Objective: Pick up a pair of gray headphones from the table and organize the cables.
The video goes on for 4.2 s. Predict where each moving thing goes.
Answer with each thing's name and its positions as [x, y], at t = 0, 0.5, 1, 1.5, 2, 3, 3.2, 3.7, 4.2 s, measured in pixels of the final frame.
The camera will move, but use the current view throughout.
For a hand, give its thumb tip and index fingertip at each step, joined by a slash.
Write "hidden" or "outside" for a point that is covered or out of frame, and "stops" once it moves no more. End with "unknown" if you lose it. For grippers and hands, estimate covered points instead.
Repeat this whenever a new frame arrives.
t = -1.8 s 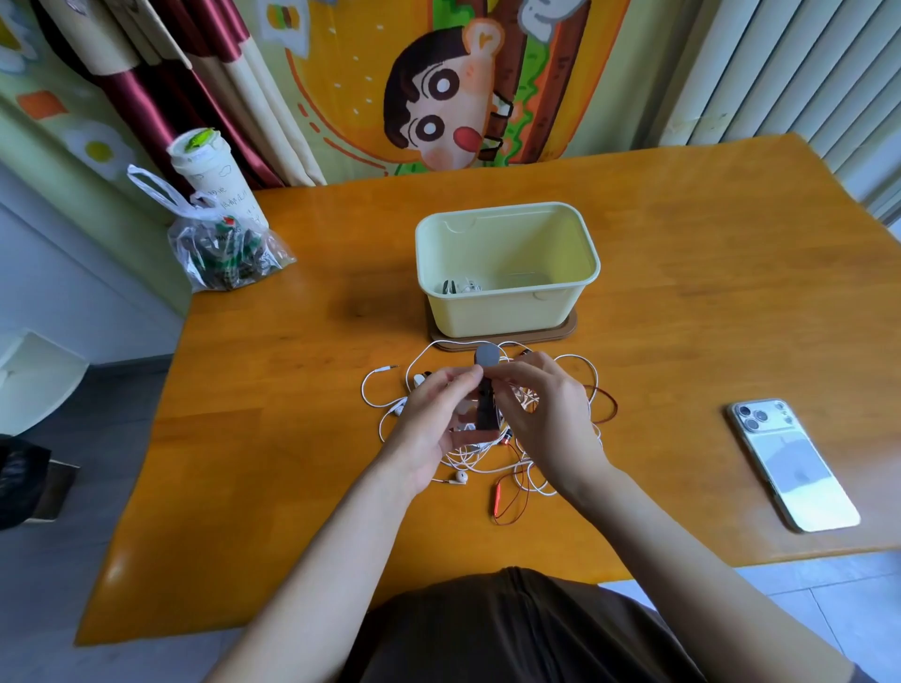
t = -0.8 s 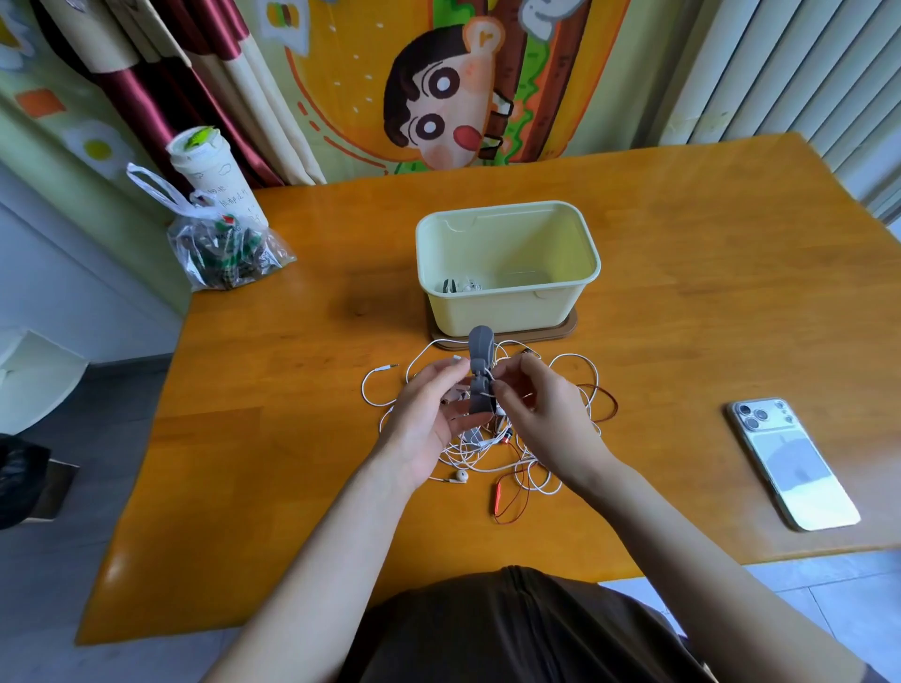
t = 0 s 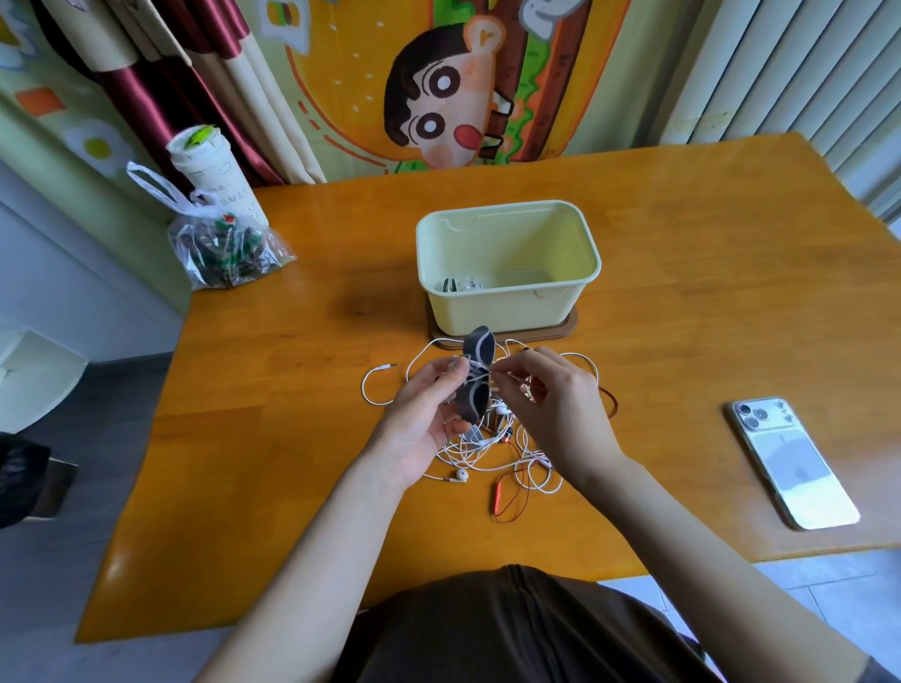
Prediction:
earphones with gray cable winder: [476, 373] [484, 366] [488, 361] [495, 358] [487, 368] [490, 393] [496, 425] [484, 408] [490, 394]
left hand: [471, 362]/[472, 363] [477, 364]/[475, 361] [480, 368]/[494, 364] [481, 368]/[495, 365] [484, 361]/[497, 361] [483, 386]/[497, 383] [497, 427]/[504, 415] [480, 403]/[487, 401] [475, 384]/[487, 390]
right hand: [495, 374]/[493, 369] [504, 372]/[505, 378] [498, 372]/[502, 378] [500, 373]/[505, 379] [493, 385]/[497, 383] [490, 405]/[513, 424] [497, 416]/[520, 413] [502, 375]/[515, 387] [516, 346]/[519, 377]

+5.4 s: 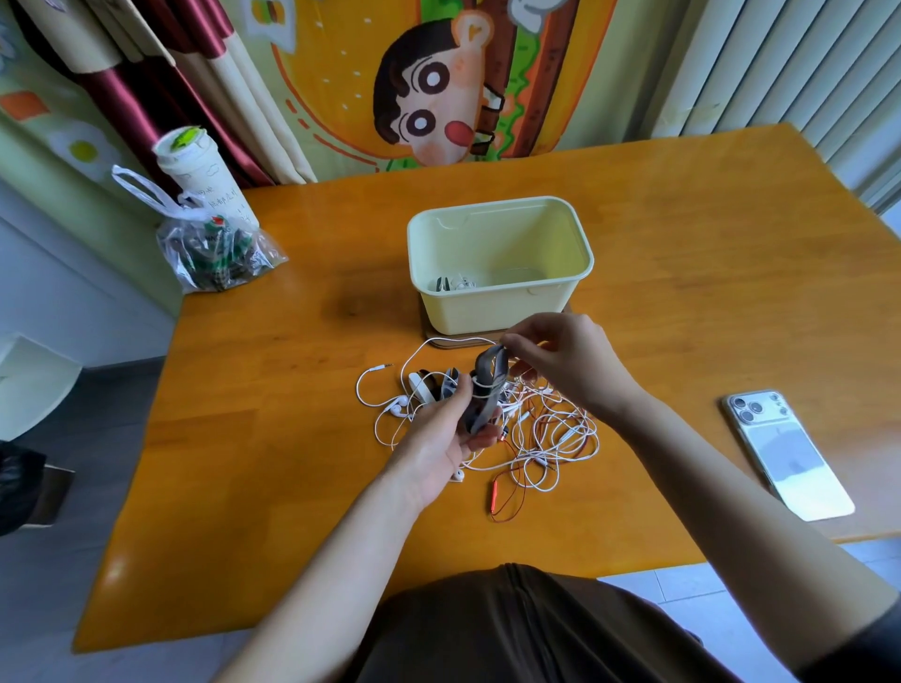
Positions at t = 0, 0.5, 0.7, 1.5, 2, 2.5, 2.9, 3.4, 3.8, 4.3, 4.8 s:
earphones with gray cable winder: [483, 389] [473, 383] [471, 378] [461, 337] [459, 347] [462, 360] [460, 363] [495, 398] [493, 409] [461, 370] [454, 355]
left hand: [470, 376]/[498, 393] [471, 372]/[487, 380] [467, 377]/[476, 381] [450, 332]/[486, 347] [449, 343]/[483, 359] [456, 354]/[487, 374] [455, 358]/[482, 379] [497, 390]/[503, 403] [497, 407]/[482, 415] [459, 363]/[461, 380] [451, 353]/[465, 363]
right hand: [504, 337]/[503, 345] [505, 335]/[502, 343] [504, 342]/[502, 349] [477, 403]/[472, 393] [473, 410]/[471, 405] [480, 425]/[478, 417] [491, 421]/[487, 414] [521, 390]/[530, 392] [519, 366]/[522, 368] [481, 389]/[481, 395] [527, 356]/[520, 358]

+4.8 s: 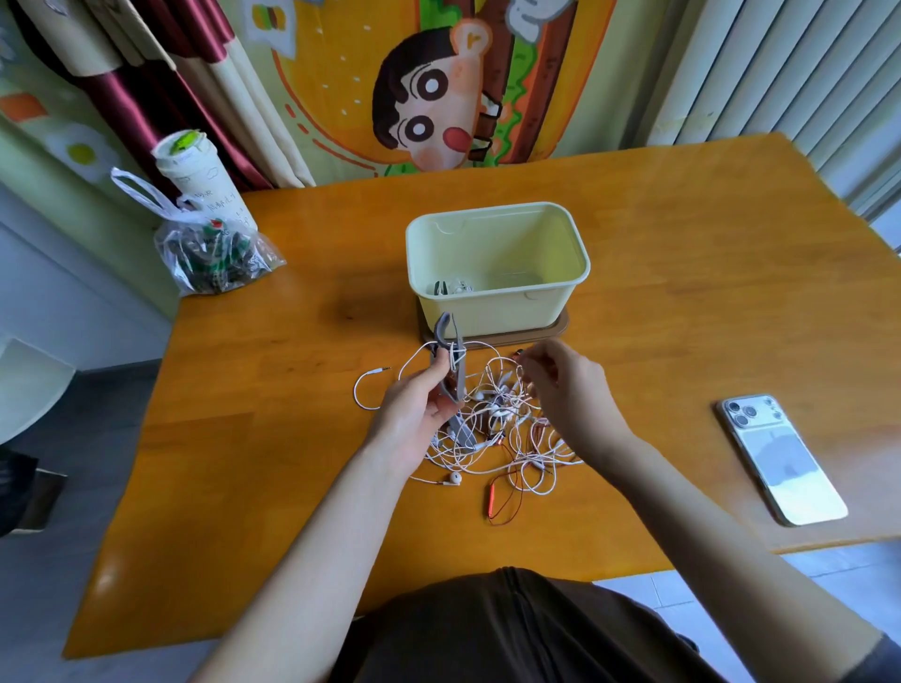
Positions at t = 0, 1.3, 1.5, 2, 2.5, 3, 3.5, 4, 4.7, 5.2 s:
earphones with gray cable winder: [452, 358] [482, 408] [478, 404] [477, 405] [477, 407] [485, 415] [486, 414] [488, 418] [462, 368] [461, 363]
left hand: [449, 356]/[463, 366] [484, 407]/[474, 411] [476, 406]/[470, 407] [474, 406]/[468, 407] [477, 400]/[474, 410] [487, 413]/[496, 416] [482, 412]/[497, 416] [489, 414]/[511, 417] [459, 368]/[466, 378] [458, 366]/[469, 375]
right hand: [525, 360]/[518, 362] [511, 363]/[518, 378] [519, 356]/[520, 374] [517, 353]/[516, 376] [500, 373]/[501, 380] [521, 349]/[517, 362] [511, 340]/[510, 357] [518, 342]/[515, 361] [476, 377]/[469, 387] [496, 378]/[475, 375]

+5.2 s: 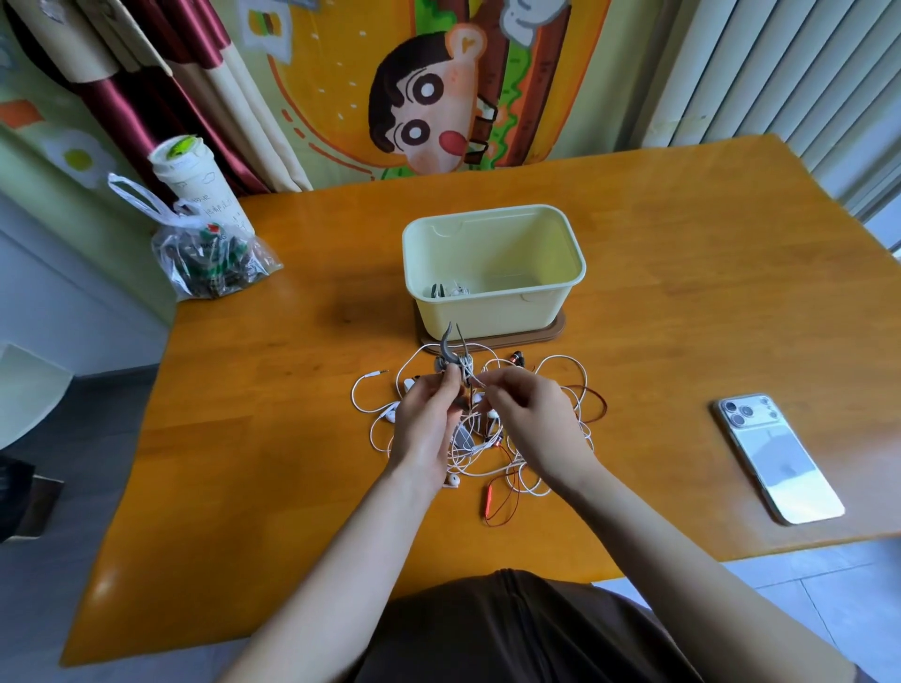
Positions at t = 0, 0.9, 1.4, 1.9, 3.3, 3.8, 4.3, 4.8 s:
earphones with gray cable winder: [458, 365] [478, 412] [471, 399] [475, 393] [450, 369] [440, 366] [458, 371] [466, 385]
left hand: [455, 368]/[466, 377] [475, 416]/[474, 424] [471, 396]/[457, 412] [475, 397]/[459, 404] [449, 371]/[462, 381] [438, 367]/[455, 367] [459, 377]/[466, 372] [462, 393]/[462, 391]
right hand: [493, 380]/[472, 377] [508, 384]/[512, 379] [517, 348]/[508, 372] [520, 335]/[507, 363] [477, 409]/[461, 398] [471, 395]/[465, 400] [469, 374]/[472, 385] [489, 370]/[489, 381]

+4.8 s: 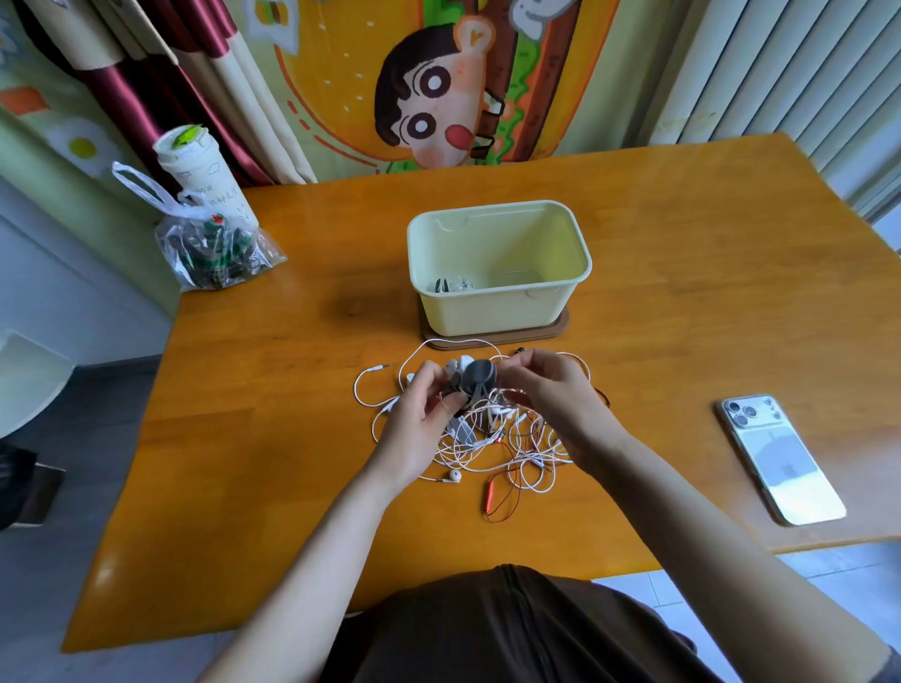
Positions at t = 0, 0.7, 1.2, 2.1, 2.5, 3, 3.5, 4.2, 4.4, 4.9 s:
earphones with gray cable winder: [470, 380] [468, 385] [463, 358] [463, 359] [461, 359] [466, 361] [478, 366] [492, 413] [486, 399] [484, 384]
left hand: [466, 389]/[466, 387] [462, 395]/[457, 390] [460, 359]/[462, 372] [456, 360]/[481, 363] [456, 365]/[478, 364] [466, 365]/[492, 374] [472, 370]/[497, 378] [489, 411]/[478, 417] [482, 395]/[470, 398] [479, 379]/[467, 394]
right hand: [494, 365]/[493, 377] [506, 361]/[503, 378] [472, 400]/[477, 410] [496, 405]/[490, 408] [513, 386]/[502, 376] [486, 413]/[481, 412] [505, 403]/[498, 415] [517, 378]/[526, 384] [519, 363]/[529, 373] [498, 383]/[501, 393]

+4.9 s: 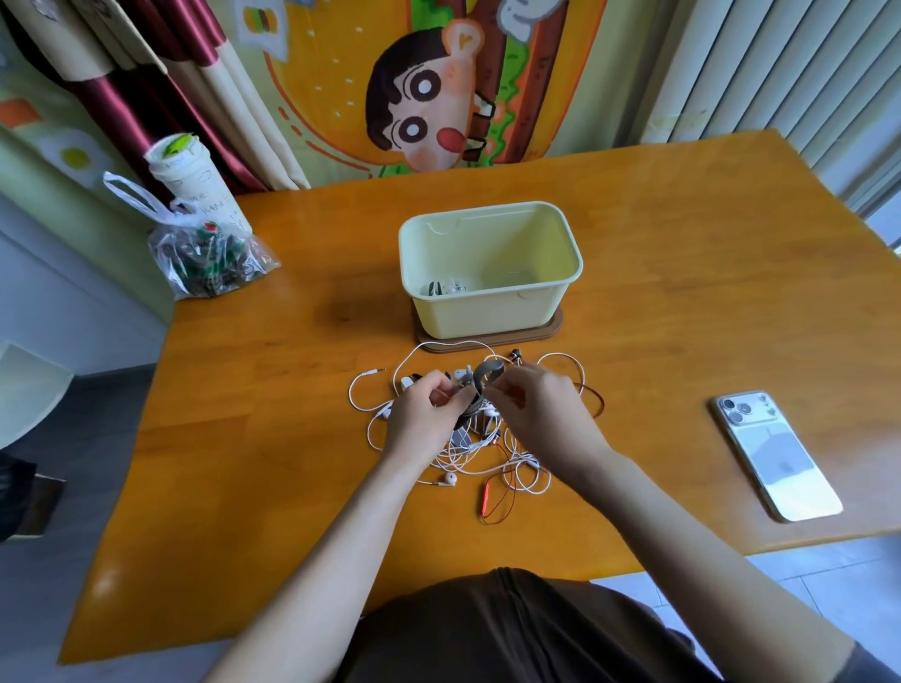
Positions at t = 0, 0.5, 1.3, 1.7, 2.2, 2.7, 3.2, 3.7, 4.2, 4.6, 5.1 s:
earphones with gray cable winder: [476, 386] [463, 364] [483, 423] [481, 419] [468, 413] [460, 379] [483, 415] [477, 410] [479, 411] [484, 412] [468, 388]
left hand: [471, 381]/[459, 396] [453, 351]/[465, 371] [483, 420]/[475, 434] [475, 415]/[466, 424] [458, 407]/[454, 419] [452, 368]/[466, 381] [476, 410]/[469, 425] [471, 404]/[459, 413] [471, 409]/[461, 419] [480, 407]/[481, 416] [459, 381]/[464, 401]
right hand: [489, 384]/[493, 395] [473, 411]/[471, 414] [519, 380]/[519, 393] [517, 377]/[518, 387] [497, 382]/[500, 389] [471, 422]/[471, 428] [527, 381]/[525, 397] [513, 381]/[512, 390] [512, 372]/[508, 387] [518, 352]/[511, 374] [473, 398]/[474, 409]

